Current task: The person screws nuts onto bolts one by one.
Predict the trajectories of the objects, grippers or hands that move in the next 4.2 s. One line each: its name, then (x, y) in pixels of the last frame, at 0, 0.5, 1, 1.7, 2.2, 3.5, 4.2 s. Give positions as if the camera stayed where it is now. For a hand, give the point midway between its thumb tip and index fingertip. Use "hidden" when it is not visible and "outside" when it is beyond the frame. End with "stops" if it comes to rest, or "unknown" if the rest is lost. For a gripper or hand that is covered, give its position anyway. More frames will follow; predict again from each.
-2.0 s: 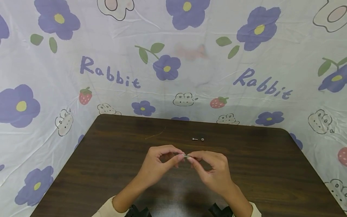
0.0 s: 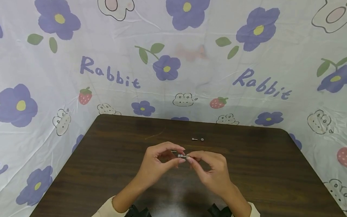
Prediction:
silver bolt: (184, 157) (184, 157) (184, 156) (185, 156) (185, 157) (181, 163) (179, 182)
silver hex nut: (181, 156) (181, 157) (181, 156) (181, 156) (182, 157) (178, 162) (177, 182)
left hand: (185, 152) (183, 150) (184, 147) (184, 151) (185, 152) (180, 158) (180, 176)
right hand: (189, 155) (189, 155) (190, 154) (190, 155) (190, 155) (185, 160) (184, 177)

